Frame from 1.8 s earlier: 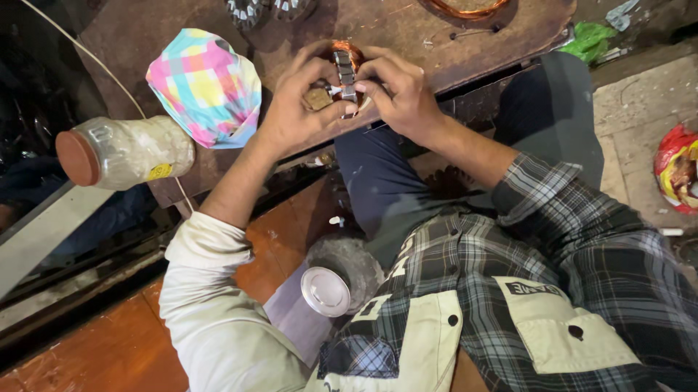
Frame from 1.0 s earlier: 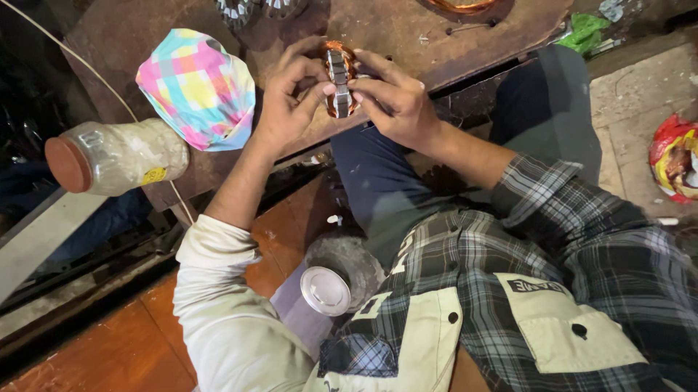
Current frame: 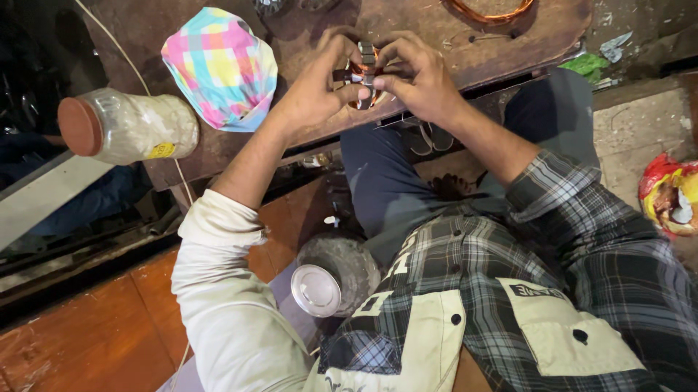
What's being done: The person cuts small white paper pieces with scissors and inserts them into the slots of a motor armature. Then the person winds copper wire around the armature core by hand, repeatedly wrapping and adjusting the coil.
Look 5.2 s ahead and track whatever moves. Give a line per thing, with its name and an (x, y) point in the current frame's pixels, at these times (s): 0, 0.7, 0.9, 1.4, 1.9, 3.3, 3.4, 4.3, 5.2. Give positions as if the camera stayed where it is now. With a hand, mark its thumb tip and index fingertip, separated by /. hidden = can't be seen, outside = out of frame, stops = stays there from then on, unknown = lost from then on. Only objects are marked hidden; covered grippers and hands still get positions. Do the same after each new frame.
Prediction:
green-handled scissors: hidden hidden hidden hidden hidden outside outside (406, 43) outside
small white paper piece: hidden hidden hidden hidden hidden (347, 14) (347, 20) outside hidden
left hand: (366, 95)/(353, 61) (364, 99)/(353, 69) (362, 93)/(351, 71) (348, 83)/(353, 73) (349, 91)/(348, 80) (346, 14)/outside (343, 22)/(342, 5) (385, 2)/outside (395, 105)/(394, 92)
right hand: (378, 80)/(381, 65) (383, 84)/(382, 71) (378, 78)/(381, 70) (380, 82)/(381, 74) (390, 93)/(382, 76) outside outside (425, 101)/outside (406, 129)/(392, 104)

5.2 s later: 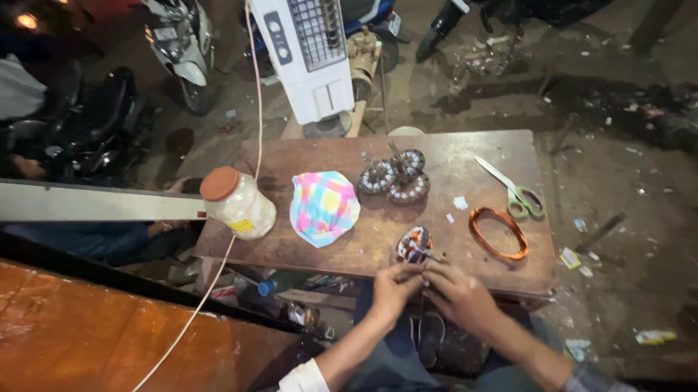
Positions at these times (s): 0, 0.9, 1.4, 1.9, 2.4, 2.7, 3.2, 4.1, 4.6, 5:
left hand: (422, 279)/(423, 270) (407, 233)/(407, 224) (407, 235)/(411, 233) (405, 234)/(409, 239) (408, 233)/(413, 234) (407, 234)/(412, 234) (398, 231)/(410, 232) (413, 236)/(409, 233) (409, 247)/(407, 244) (411, 242)/(406, 231)
right hand: (428, 295)/(426, 273) (436, 263)/(438, 254) (430, 273)/(426, 258) (433, 262)/(436, 253) (426, 260)/(429, 253) (423, 260)/(427, 254) (426, 262)/(425, 251) (428, 261)/(433, 249) (436, 261)/(431, 249) (428, 258)/(437, 247)

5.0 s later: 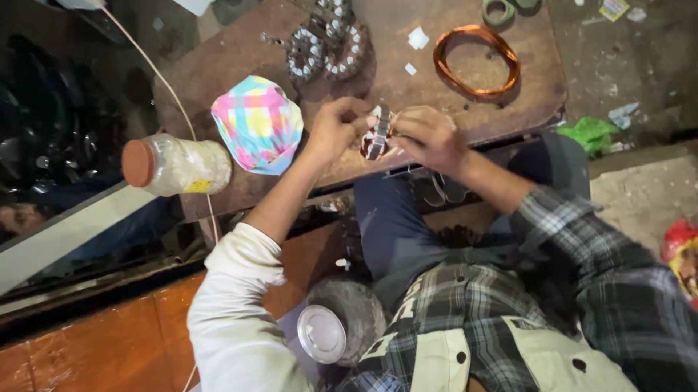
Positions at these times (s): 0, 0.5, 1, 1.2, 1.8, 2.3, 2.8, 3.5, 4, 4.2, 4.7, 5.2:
copper wire coil: (477, 61) (477, 61) (477, 61) (475, 56) (476, 39) (506, 37) (532, 137) (543, 189) (489, 211) (461, 197) (433, 197) (428, 193)
left hand: (375, 121)/(366, 109) (372, 123)/(370, 120) (392, 162)/(390, 89) (391, 167)/(388, 97) (393, 166)/(390, 94) (398, 164)/(379, 103) (501, 215)/(509, 205) (494, 185)/(508, 188) (450, 208)/(458, 223) (429, 206)/(440, 223) (398, 214)/(418, 222) (454, 227)/(455, 219)
right hand: (397, 137)/(400, 122) (378, 96)/(386, 63) (495, 72)/(495, 52) (474, 93)/(483, 76) (479, 57)/(482, 42) (537, 34)/(527, 32) (556, 156)/(545, 145) (563, 229)/(553, 217) (545, 174)/(556, 204) (516, 185)/(523, 163) (452, 237)/(444, 216) (447, 235)/(478, 182)

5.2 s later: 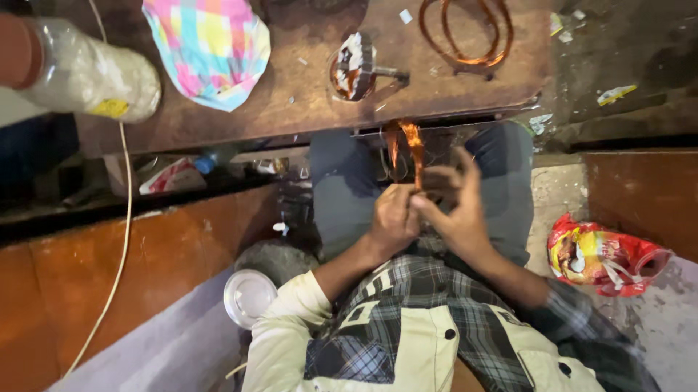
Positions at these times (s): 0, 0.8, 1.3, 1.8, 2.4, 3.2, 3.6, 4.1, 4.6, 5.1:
copper wire coil: (406, 156) (417, 181) (416, 170) (401, 169) (408, 165) (406, 173) (396, 178) (395, 133) (393, 82) (392, 85)
left hand: (420, 196)/(422, 188) (415, 145)/(420, 160) (398, 151)/(406, 165) (388, 150)/(395, 168) (382, 141)/(392, 161) (375, 150)/(384, 168) (371, 158)/(381, 175) (378, 132)/(380, 145) (339, 44)/(324, 14) (364, 101)/(362, 18)
right hand: (419, 202)/(454, 152) (434, 197)/(426, 172) (415, 189)/(414, 170) (428, 156)/(430, 134) (404, 219)/(409, 189) (438, 201)/(438, 183) (402, 212)/(402, 185) (386, 144)/(372, 104) (392, 57)/(389, 46) (394, 63)/(390, 54)

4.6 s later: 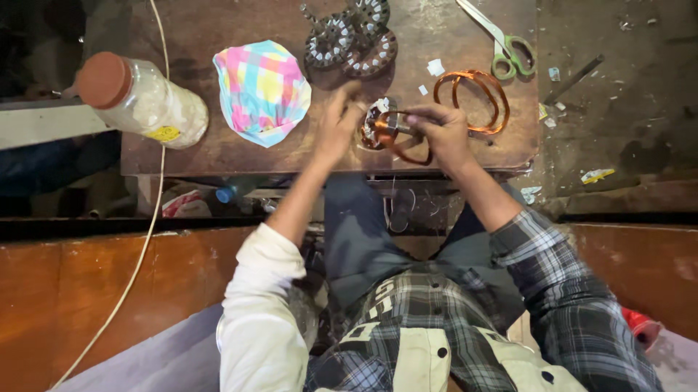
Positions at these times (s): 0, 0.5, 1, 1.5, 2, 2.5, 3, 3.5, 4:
copper wire coil: (409, 139) (407, 141) (378, 151) (412, 202) (416, 202) (414, 198) (408, 209) (405, 192) (421, 182)
left hand: (368, 105)/(358, 81) (381, 152)/(387, 87) (364, 135)/(372, 143) (393, 178)/(400, 195) (397, 180)/(404, 197) (390, 175)/(398, 193) (398, 187)/(404, 204) (400, 183)/(408, 197) (409, 170)/(427, 179)
right hand: (410, 119)/(408, 111) (411, 124)/(408, 117) (406, 142)/(401, 133) (406, 150)/(403, 146) (403, 144)/(400, 141) (421, 155)/(424, 148) (413, 233)/(412, 210) (409, 188)/(396, 177) (426, 174)/(421, 170)

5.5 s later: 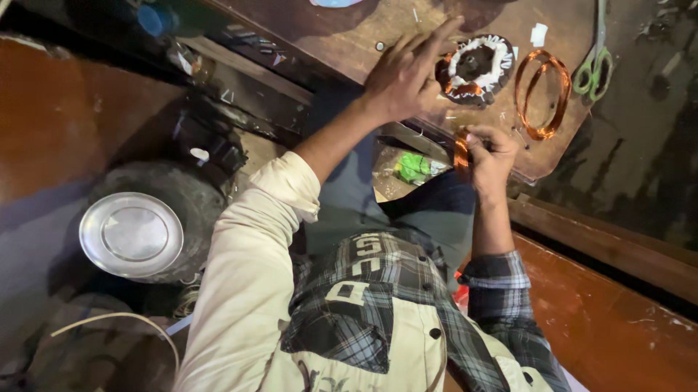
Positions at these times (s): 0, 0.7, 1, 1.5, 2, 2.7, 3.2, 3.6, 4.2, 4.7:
motor armature with copper windings and white paper: (476, 70) (468, 63) (471, 65) (464, 63) (470, 71) (471, 124) (472, 123) (527, 144) (485, 136) (484, 127)
copper wire coil: (464, 152) (446, 139) (439, 136) (455, 137) (483, 120) (563, 182) (504, 248) (466, 246) (482, 242) (582, 193)
left hand: (427, 78)/(452, 12) (421, 74)/(440, 7) (436, 80)/(444, 12) (426, 103)/(443, 42) (430, 113)/(492, 28) (436, 59)/(466, 86) (449, 79)/(453, 67) (497, 135)/(489, 74) (462, 92)/(467, 83) (466, 94)/(471, 107)
right hand: (468, 137)/(470, 129) (454, 122)/(457, 117) (447, 120)/(450, 114) (463, 117)/(468, 109) (490, 92)/(493, 83) (582, 135)/(599, 122) (512, 212)/(522, 205) (471, 232)/(478, 226) (506, 217)/(501, 218) (587, 154)/(591, 146)

